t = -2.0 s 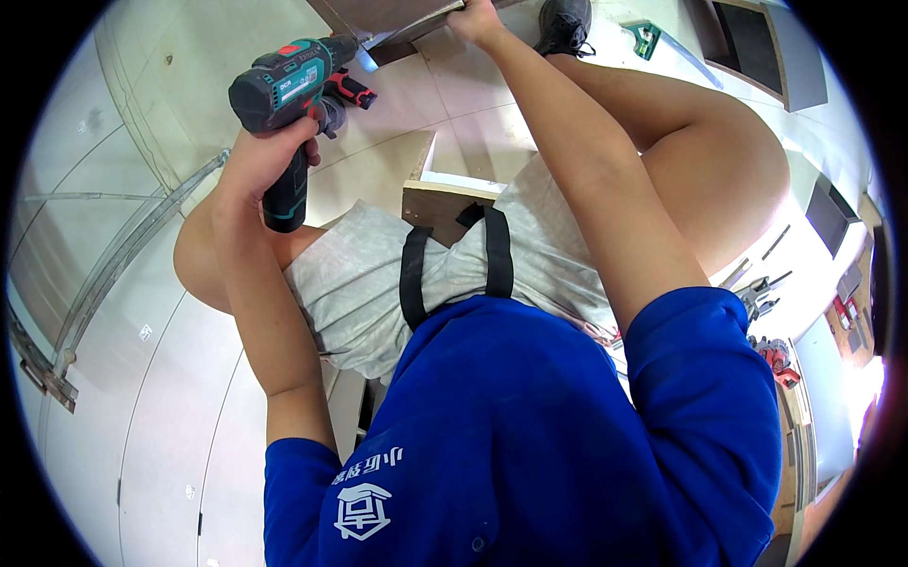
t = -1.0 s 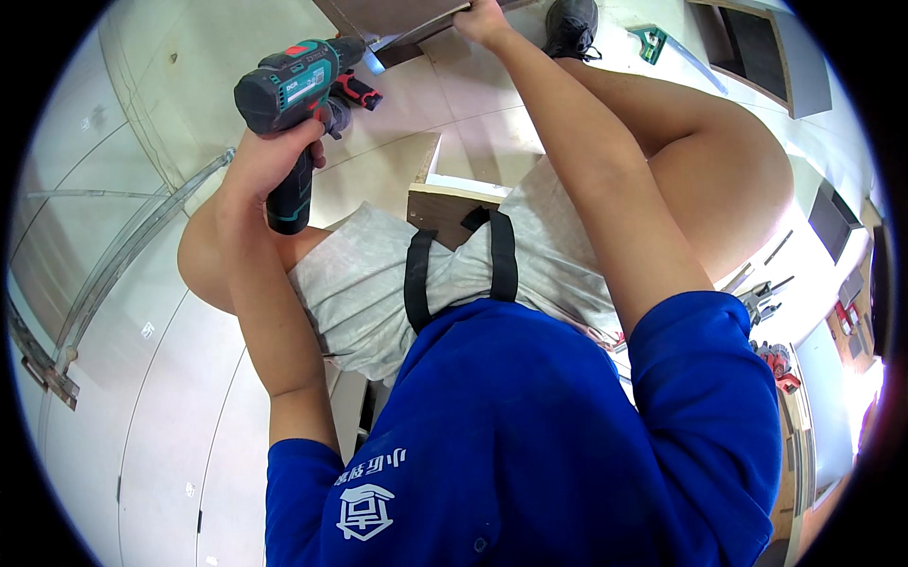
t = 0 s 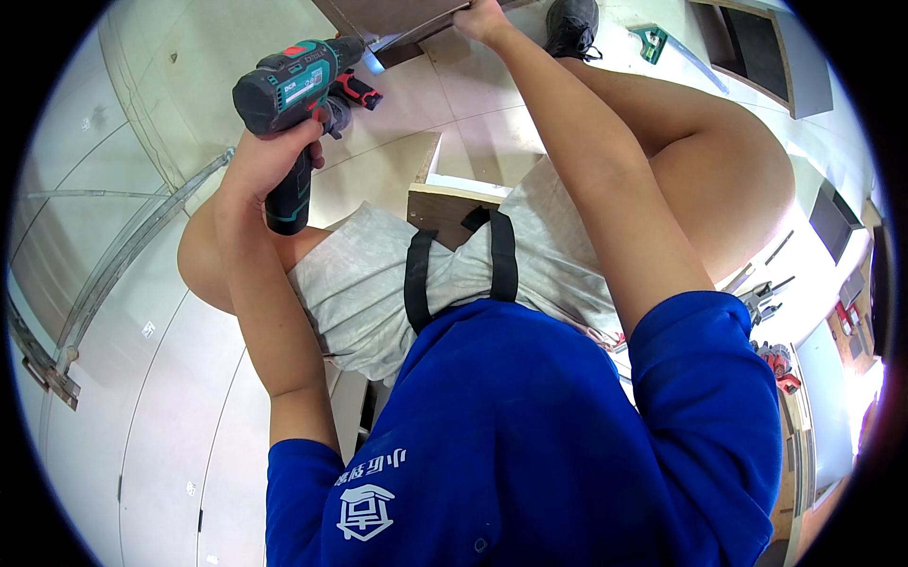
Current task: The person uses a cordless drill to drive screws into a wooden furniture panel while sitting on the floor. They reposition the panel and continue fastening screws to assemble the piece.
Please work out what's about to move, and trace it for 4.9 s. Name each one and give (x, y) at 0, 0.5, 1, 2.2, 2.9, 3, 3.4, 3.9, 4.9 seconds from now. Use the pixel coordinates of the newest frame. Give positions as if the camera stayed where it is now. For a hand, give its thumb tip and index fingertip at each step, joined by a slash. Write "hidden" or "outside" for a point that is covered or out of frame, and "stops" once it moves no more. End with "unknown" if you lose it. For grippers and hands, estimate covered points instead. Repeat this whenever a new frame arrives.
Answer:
teal and black cordless drill: (292, 101) (292, 102) (293, 98) (300, 73) (299, 74) (299, 71) (303, 70) (304, 73) (305, 80)
dark brown wooden panel: (393, 13) (393, 14) (393, 17) (410, 14) (407, 13) (409, 13) (411, 14) (414, 14) (404, 15)
left hand: (321, 126)/(325, 117) (320, 126)/(325, 118) (321, 123)/(323, 115) (315, 105)/(313, 120) (312, 109)/(312, 122) (319, 105)/(316, 114) (322, 103)/(320, 110) stops

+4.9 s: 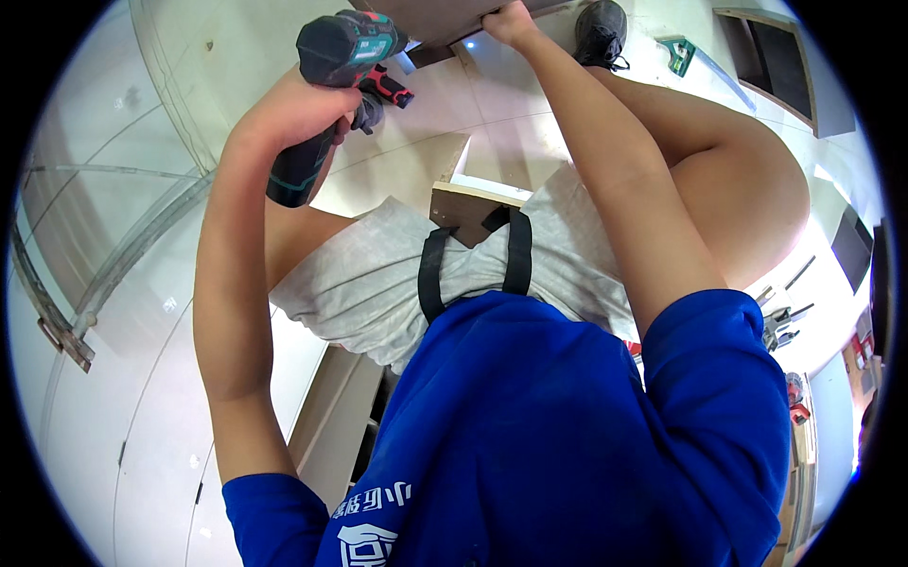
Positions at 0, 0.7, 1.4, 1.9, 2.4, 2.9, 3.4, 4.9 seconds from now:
teal and black cordless drill: (338, 69) (337, 63) (334, 64) (332, 65) (327, 64) (322, 55) (321, 57) (316, 60)
dark brown wooden panel: (438, 16) (441, 17) (435, 18) (432, 19) outside outside outside outside
right hand: (485, 16)/(480, 4) (487, 15)/(477, 4) (484, 17)/(479, 6) (481, 16)/(472, 4) (458, 32)/(451, 15) (450, 30)/(446, 6) (447, 34)/(444, 10) (448, 37)/(445, 15)

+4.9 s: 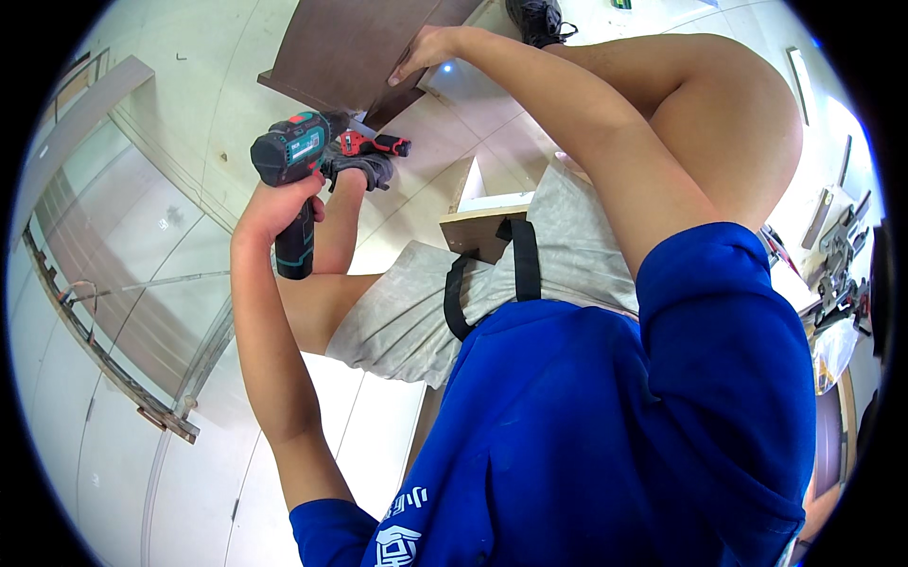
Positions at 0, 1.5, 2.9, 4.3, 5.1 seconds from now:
teal and black cordless drill: (292, 162) (295, 165) (303, 166) (323, 154) (322, 162)
dark brown wooden panel: (352, 45) (351, 48) (359, 63) outside outside
left hand: (324, 180)/(322, 177) (327, 182)/(328, 177) (330, 181)/(331, 173) (348, 171)/(353, 178) (346, 175)/(349, 181)
right hand: (395, 86)/(388, 65) (401, 82)/(398, 63) (404, 79)/(399, 63) (400, 84)/(422, 22) (429, 73)/(424, 44)

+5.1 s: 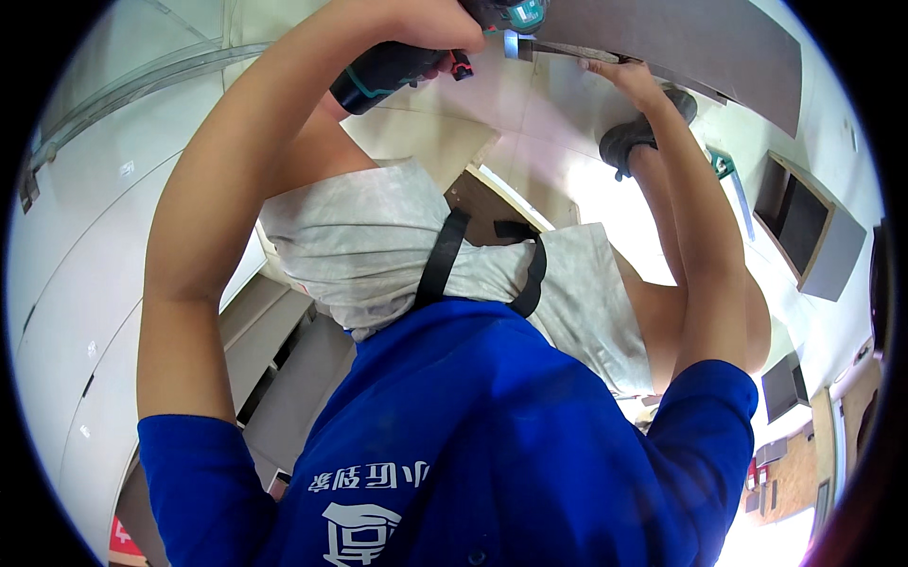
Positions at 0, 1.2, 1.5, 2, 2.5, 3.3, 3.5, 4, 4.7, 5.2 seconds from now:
dark brown wooden panel: (660, 35) (668, 39) (663, 38) (631, 44) (629, 43) (582, 36) (582, 37) (582, 38) (589, 32) (589, 32)

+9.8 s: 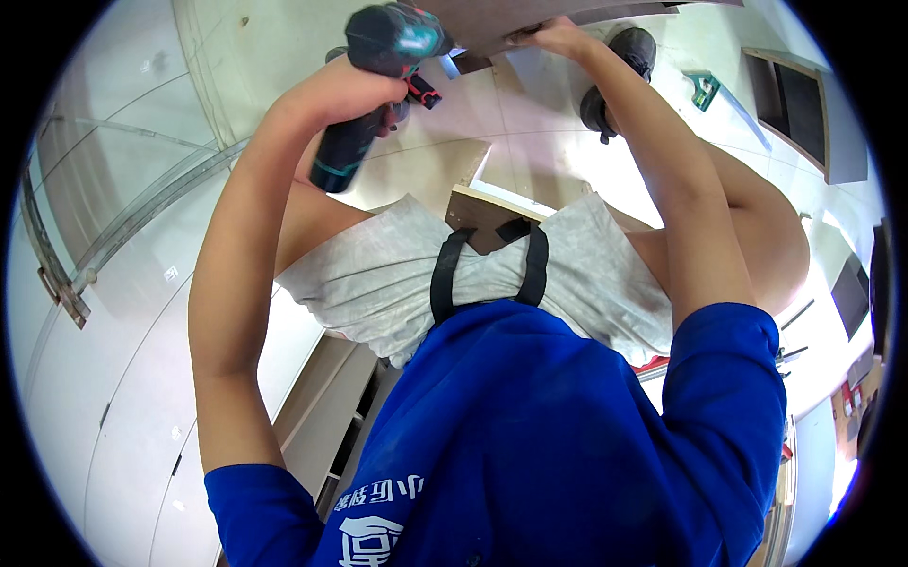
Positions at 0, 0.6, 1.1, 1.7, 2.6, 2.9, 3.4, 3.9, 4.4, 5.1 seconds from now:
teal and black cordless drill: (386, 57) (397, 62) (399, 60) (403, 59) (404, 60) (404, 61) (402, 61) (402, 60) (410, 53) (407, 54)
dark brown wooden panel: (511, 14) outside outside stops
left hand: (398, 98)/(400, 100) (411, 97)/(409, 97) (404, 95)/(413, 88) (407, 92)/(415, 87) (407, 93)/(414, 89) (407, 93)/(414, 91) (406, 93)/(414, 89) (406, 94)/(414, 90) (413, 89)/(417, 89) (412, 88)/(418, 84)
right hand: (509, 45)/(502, 24) (518, 42)/(517, 20) (508, 43)/(512, 19) (512, 41)/(511, 21) (513, 41)/(512, 19) (511, 41)/(511, 21) (510, 41)/(511, 21) (512, 43)/(513, 21) (528, 32)/(529, 17) (526, 32)/(526, 19)

